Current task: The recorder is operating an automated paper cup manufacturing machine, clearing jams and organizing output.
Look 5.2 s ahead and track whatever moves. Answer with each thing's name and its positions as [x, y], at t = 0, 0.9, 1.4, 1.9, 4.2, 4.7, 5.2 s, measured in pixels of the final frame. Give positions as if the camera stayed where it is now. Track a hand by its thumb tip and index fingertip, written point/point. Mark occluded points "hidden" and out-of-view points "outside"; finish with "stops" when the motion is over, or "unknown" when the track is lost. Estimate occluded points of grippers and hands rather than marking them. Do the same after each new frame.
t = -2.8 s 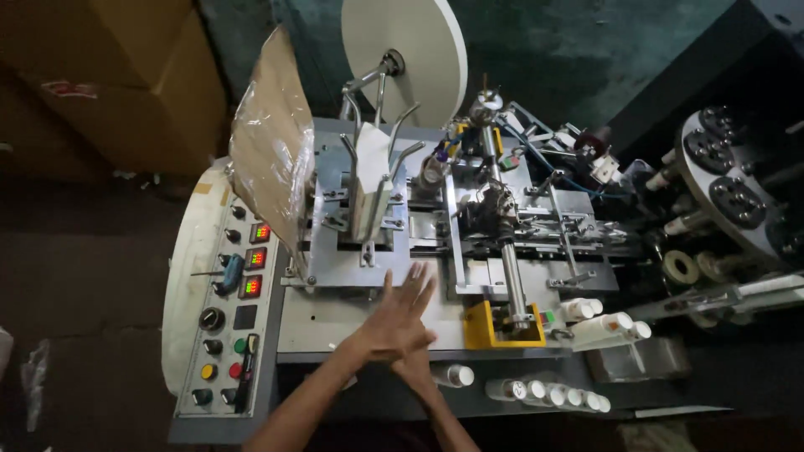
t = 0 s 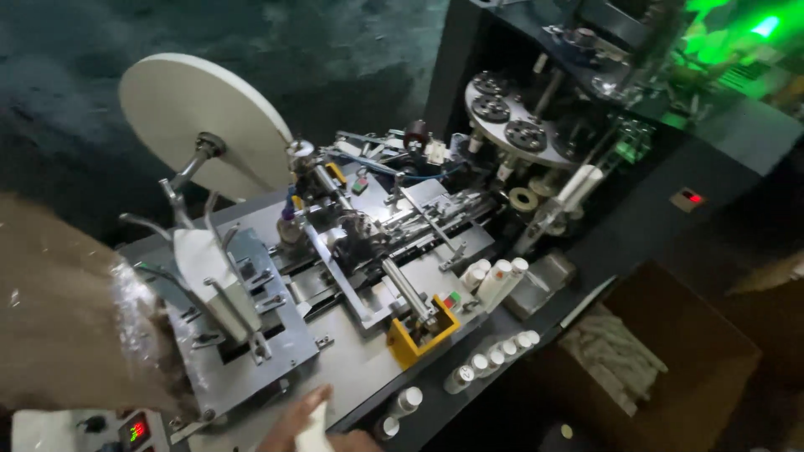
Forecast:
stack of white paper cup blanks: [314, 432] [292, 367] [269, 301] [197, 251] [182, 240] stops
clear plastic bottle with blue nozzle: [290, 227] hidden hidden hidden [308, 243] [307, 271] [311, 280]

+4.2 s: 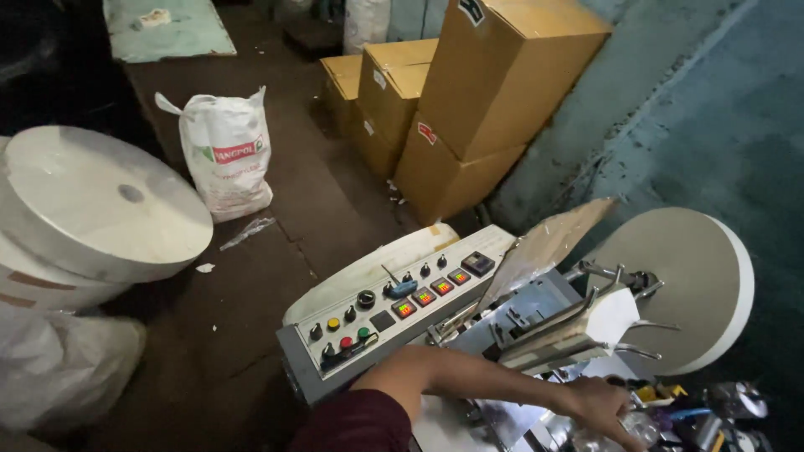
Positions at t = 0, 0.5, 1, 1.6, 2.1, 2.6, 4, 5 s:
clear plastic bottle with blue nozzle: [632, 429] [596, 431] [596, 440] outside outside outside hidden hidden
left hand: outside/[606, 423] [628, 446]/[585, 415] [625, 446]/[582, 415] outside/[589, 432] stops

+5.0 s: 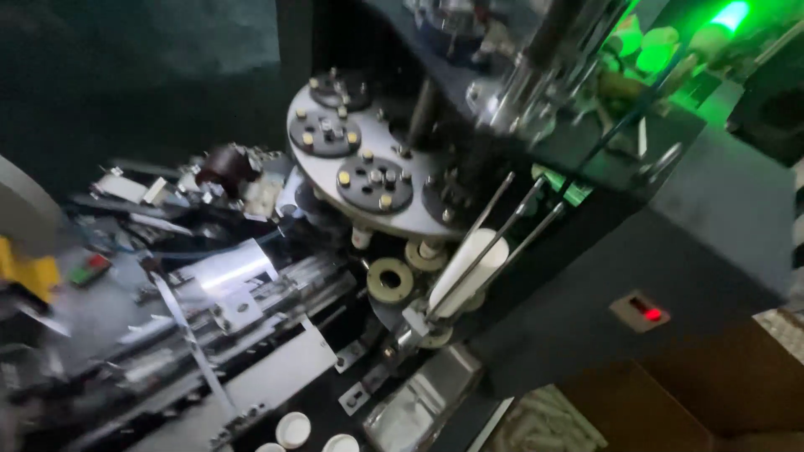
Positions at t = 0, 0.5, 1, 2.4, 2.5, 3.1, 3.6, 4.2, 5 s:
long stack of white paper cups: [467, 270] [467, 270] [467, 270] [596, 293] [573, 347] outside outside outside outside

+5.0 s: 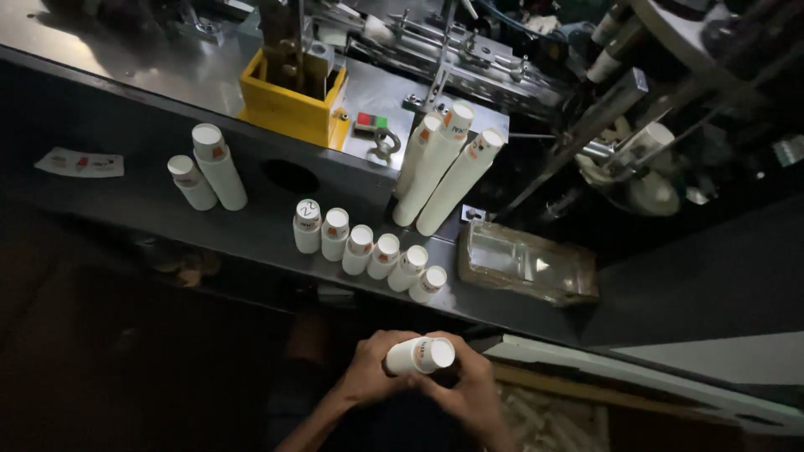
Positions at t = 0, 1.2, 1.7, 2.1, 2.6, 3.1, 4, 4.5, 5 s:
long stack of white paper cups: [420, 355] [440, 333] [462, 318] [422, 337] [453, 334] [470, 321] hidden hidden hidden
tall stack of white paper cups: [460, 182] [460, 182] [460, 182] [460, 182] [460, 182] [460, 182] [529, 119] [481, 334] [438, 346]
short stack of white paper cups: hidden [460, 266] [429, 277] stops
left hand: [423, 379]/[416, 337] [443, 364]/[426, 329] [437, 342]/[426, 306] [436, 359]/[424, 312] [462, 359]/[457, 318] [460, 362]/[441, 299] [392, 368]/[381, 330] [461, 367]/[454, 326] [446, 363]/[440, 331]
right hand: [411, 379]/[423, 339] [455, 274]/[463, 259] [435, 348]/[443, 321] [446, 303]/[462, 279] [464, 288]/[475, 268] [457, 338]/[463, 313] [477, 167]/[491, 146] [469, 356]/[478, 317] [471, 312]/[487, 281]

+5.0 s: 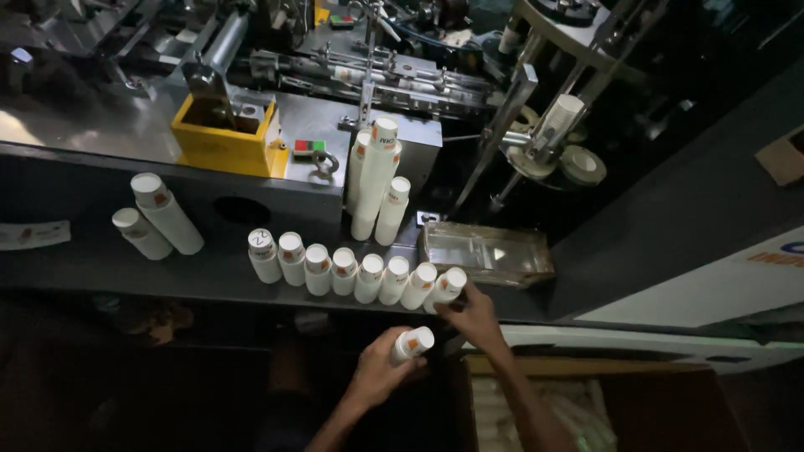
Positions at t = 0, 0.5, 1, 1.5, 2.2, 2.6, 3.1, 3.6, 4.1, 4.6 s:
tall stack of white paper cups: [411, 345] [444, 347] [448, 356] [428, 368] [451, 341] [440, 332] [396, 123] hidden hidden hidden
tall stack of white paper cups: [374, 178] [374, 178] [374, 178] [374, 178] [374, 178] [374, 178] [374, 178] [380, 143] [421, 247] [488, 315]
short stack of white paper cups: [445, 290] [454, 287] [461, 302] [478, 296] [444, 288] stops
left hand: [421, 360]/[410, 332] [451, 367]/[446, 331] [453, 376]/[450, 339] [438, 386]/[432, 350] [461, 362]/[451, 322] [450, 352]/[434, 316] [353, 385]/[331, 352] [343, 390]/[334, 368] [381, 350]/[347, 289] [450, 355]/[438, 331]
right hand: [437, 307]/[447, 275] [441, 305]/[448, 282] [455, 315]/[466, 290] [465, 308]/[478, 291] [450, 293]/[452, 266] [439, 343]/[441, 320] [378, 136]/[395, 114] [361, 191]/[363, 165] [392, 308]/[393, 263] [467, 336]/[474, 316]

